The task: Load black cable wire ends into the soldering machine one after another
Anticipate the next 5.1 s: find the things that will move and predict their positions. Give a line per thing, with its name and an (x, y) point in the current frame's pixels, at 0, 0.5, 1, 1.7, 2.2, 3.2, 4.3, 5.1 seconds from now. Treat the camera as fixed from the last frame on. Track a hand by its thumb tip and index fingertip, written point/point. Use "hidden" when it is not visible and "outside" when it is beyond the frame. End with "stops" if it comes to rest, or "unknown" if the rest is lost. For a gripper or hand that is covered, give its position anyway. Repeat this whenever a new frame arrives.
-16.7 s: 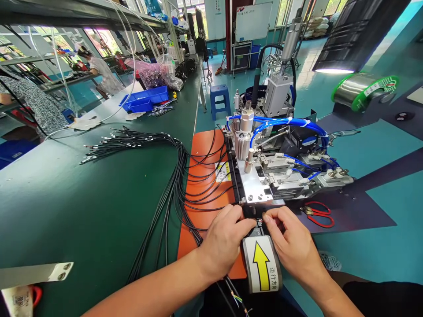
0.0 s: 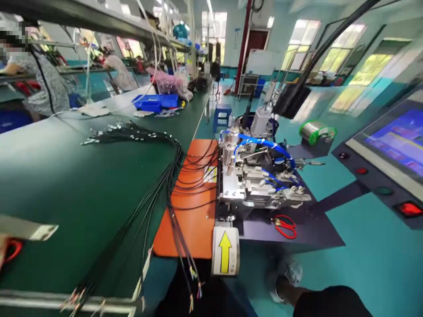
black cable with stripped wire ends: (178, 227) (178, 227) (175, 220) (185, 214) stops

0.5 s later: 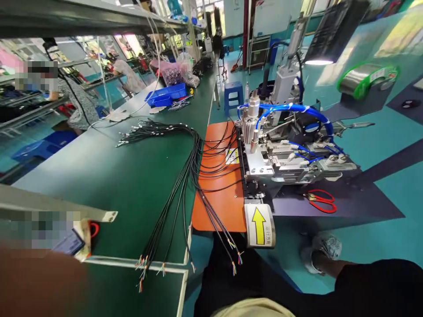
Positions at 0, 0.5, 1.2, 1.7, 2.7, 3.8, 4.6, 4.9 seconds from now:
black cable with stripped wire ends: (210, 210) (200, 198) (208, 192) stops

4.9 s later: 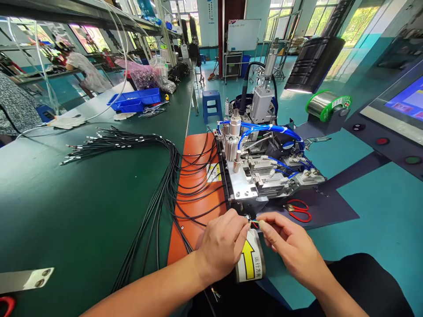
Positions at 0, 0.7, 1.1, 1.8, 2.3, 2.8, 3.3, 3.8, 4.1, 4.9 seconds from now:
left hand: (247, 228)/(248, 233) (245, 226)/(247, 225) (237, 225)/(246, 219) stops
right hand: (262, 224)/(256, 221) (255, 216)/(254, 225) (253, 212)/(252, 221) (253, 212)/(252, 221) (252, 212)/(250, 220) (251, 211)/(250, 220) (253, 220)/(247, 226) (253, 216)/(253, 225) (254, 216)/(254, 225) (256, 216)/(251, 215)

